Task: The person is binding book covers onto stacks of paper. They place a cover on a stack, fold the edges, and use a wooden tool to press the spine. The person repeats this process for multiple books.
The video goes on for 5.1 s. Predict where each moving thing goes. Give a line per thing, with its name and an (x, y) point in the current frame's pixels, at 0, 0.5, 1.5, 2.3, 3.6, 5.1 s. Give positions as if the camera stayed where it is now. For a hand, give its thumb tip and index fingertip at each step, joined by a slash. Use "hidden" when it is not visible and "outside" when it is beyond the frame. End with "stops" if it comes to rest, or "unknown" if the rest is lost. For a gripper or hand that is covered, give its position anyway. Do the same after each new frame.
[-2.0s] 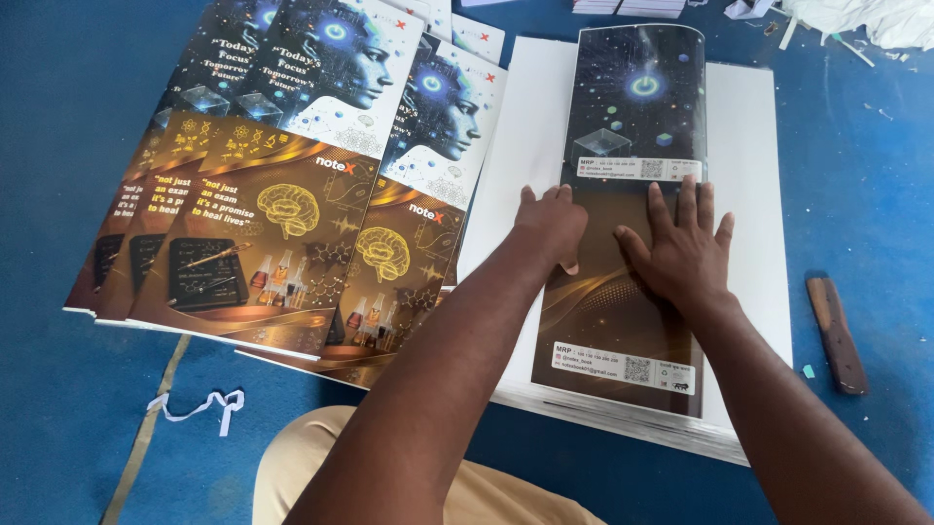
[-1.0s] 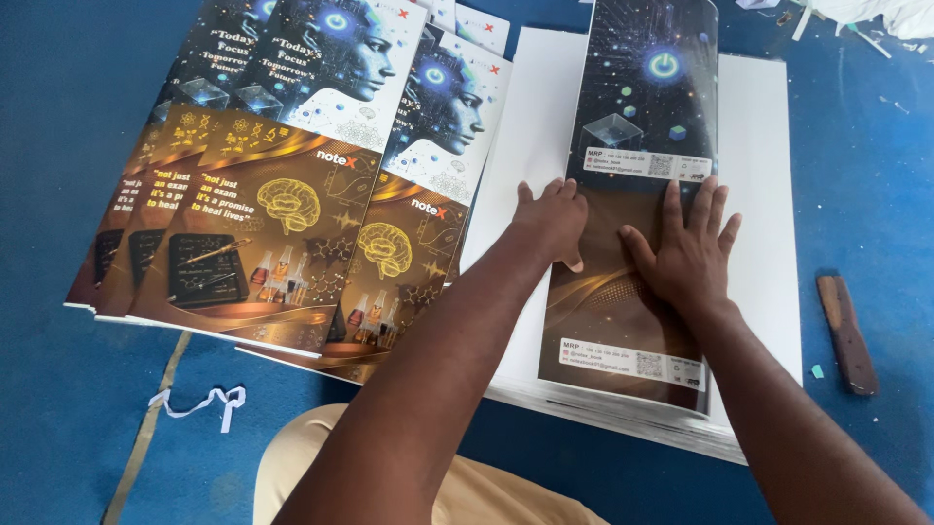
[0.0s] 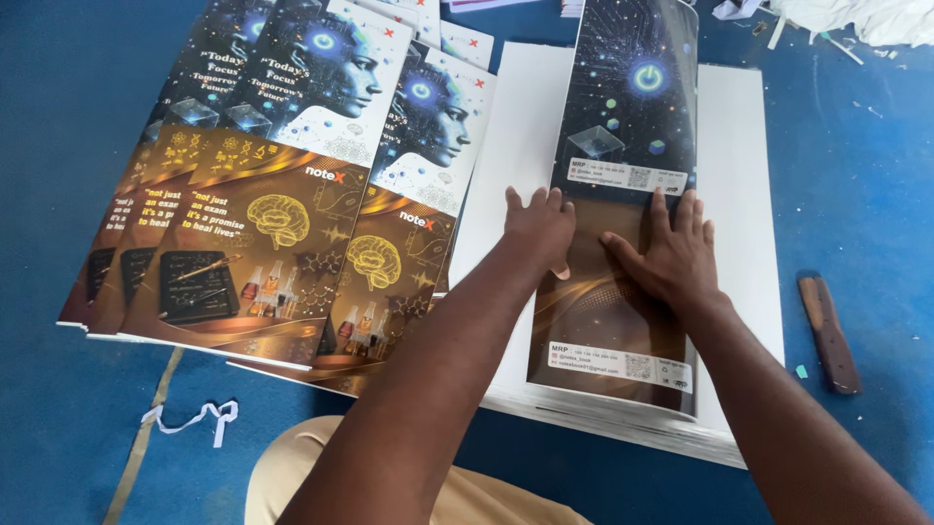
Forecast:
left hand: (560, 279)/(566, 201) (563, 277)/(569, 198) (562, 281)/(569, 201) (571, 313)/(568, 198) stops
right hand: (607, 240)/(663, 189) (627, 257)/(662, 209) (617, 270)/(661, 215) (618, 266)/(684, 215) (635, 301)/(693, 253) (637, 288)/(684, 253)

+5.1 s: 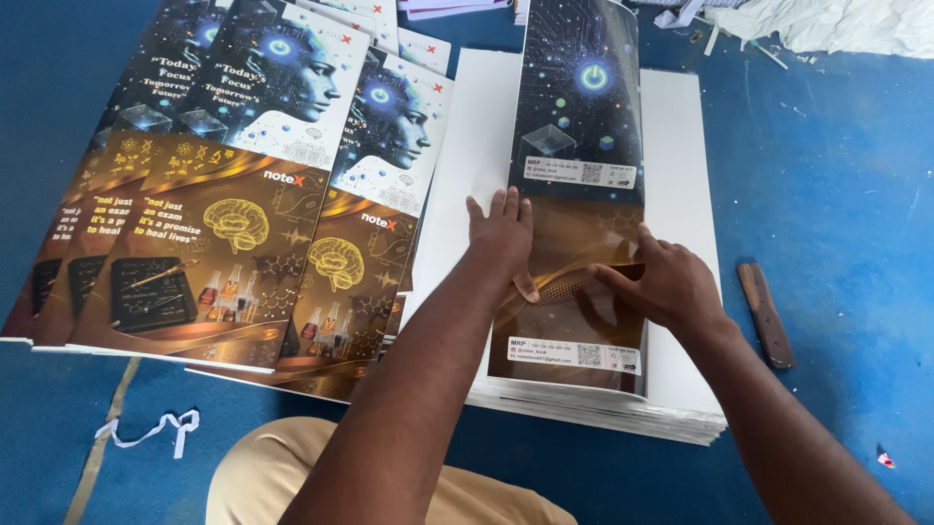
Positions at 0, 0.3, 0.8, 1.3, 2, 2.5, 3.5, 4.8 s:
right hand: (589, 276)/(631, 243) (608, 270)/(643, 235) (640, 260)/(641, 250) (642, 258)/(640, 249) (629, 247)/(640, 239) (623, 243)/(636, 238) (623, 242)/(645, 211) (754, 307)/(780, 311)

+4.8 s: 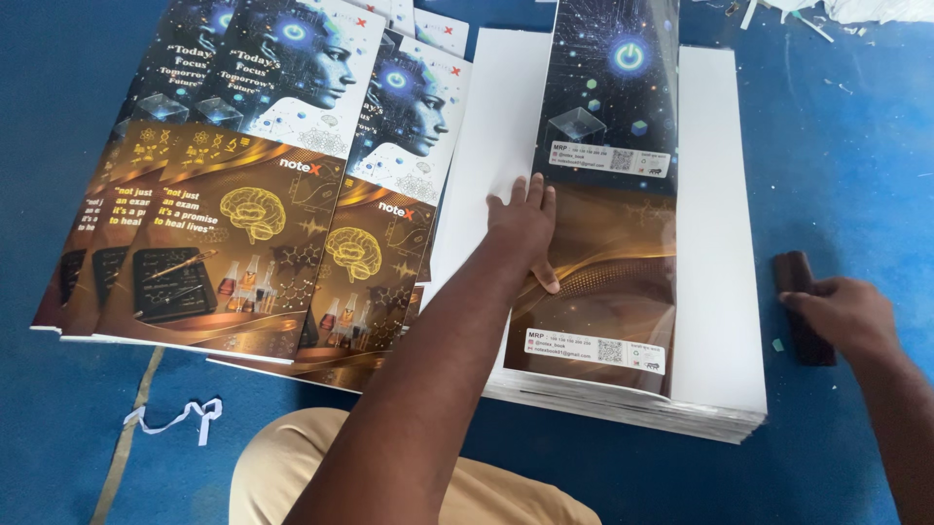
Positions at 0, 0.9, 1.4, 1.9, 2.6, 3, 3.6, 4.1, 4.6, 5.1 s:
flat brown wooden tool: (803, 308) (675, 267) (671, 261) (669, 211) (669, 176) (671, 167) (667, 141) (669, 126) (670, 113) (669, 105)
left hand: (548, 294)/(548, 183) (549, 295)/(549, 183) (546, 294)/(567, 183) stops
right hand: (788, 299)/(815, 304) (673, 274)/(663, 244) (669, 266)/(659, 239) (669, 218)/(663, 192) (670, 189)/(665, 161) (670, 180)/(668, 151) (670, 160)/(670, 133) (672, 146)/(671, 118) (672, 135)/(670, 110) (671, 128)/(669, 105)

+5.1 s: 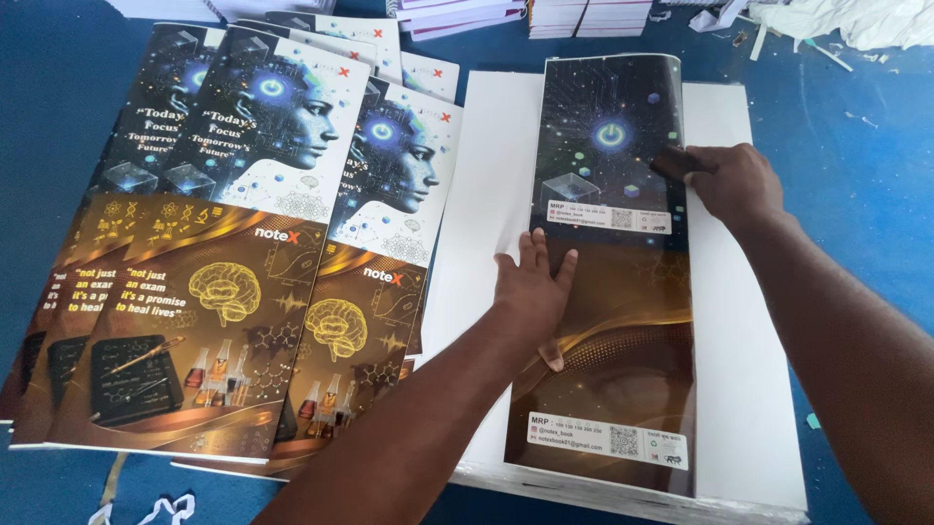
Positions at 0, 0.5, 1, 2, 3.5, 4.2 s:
flat brown wooden tool: (689, 169) (689, 156) (686, 141) (686, 119) (687, 98) (677, 114)
right hand: (690, 178)/(686, 152) (688, 164)/(686, 135) (688, 149)/(685, 126) (683, 130)/(690, 105) (682, 109)/(689, 91) (678, 125)/(678, 107)

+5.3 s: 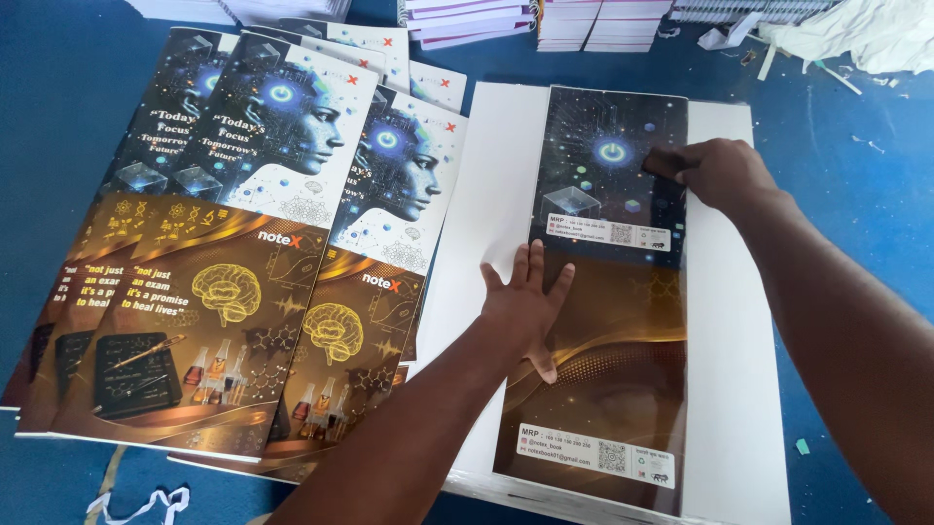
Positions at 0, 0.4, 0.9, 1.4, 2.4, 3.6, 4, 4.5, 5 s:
flat brown wooden tool: (679, 169) (676, 178) (678, 196) (679, 205) (677, 217) (682, 231) (684, 237) (680, 246) (678, 255)
right hand: (681, 178)/(672, 156) (680, 189)/(672, 163) (681, 203)/(674, 177) (680, 214)/(675, 187) (676, 227)/(670, 200) (680, 240)/(671, 210) (681, 244)/(671, 213) (680, 251)/(668, 223) (682, 261)/(668, 232)

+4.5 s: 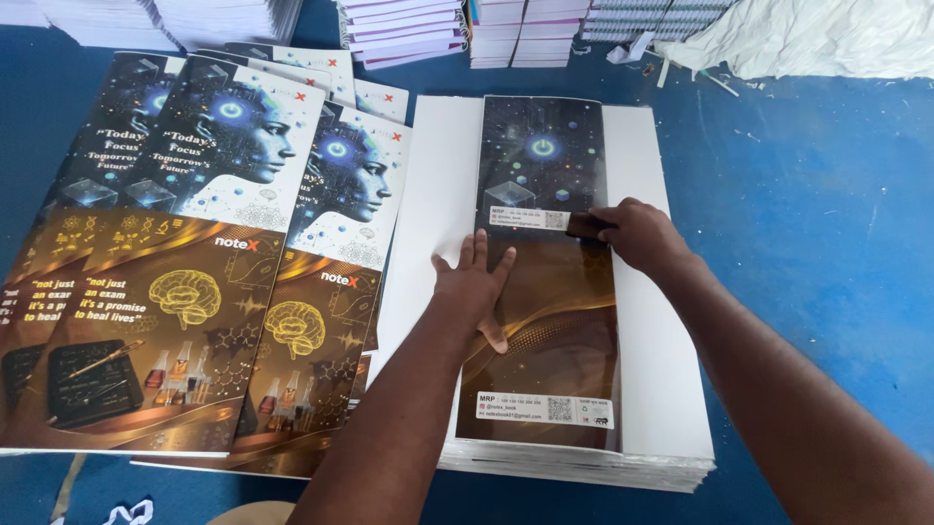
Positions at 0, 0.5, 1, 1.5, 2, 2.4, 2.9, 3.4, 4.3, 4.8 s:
flat brown wooden tool: (603, 229) (601, 236) (604, 248) (606, 257) (608, 266) (607, 279) (607, 288) (608, 298) (609, 314) (609, 323)
right hand: (604, 233)/(592, 210) (605, 241)/(592, 217) (607, 252)/(593, 229) (606, 258)/(594, 235) (608, 266)/(594, 243) (607, 279)/(593, 256) (608, 288)/(594, 264) (607, 299)/(593, 274) (607, 314)/(595, 294) (608, 322)/(594, 303)

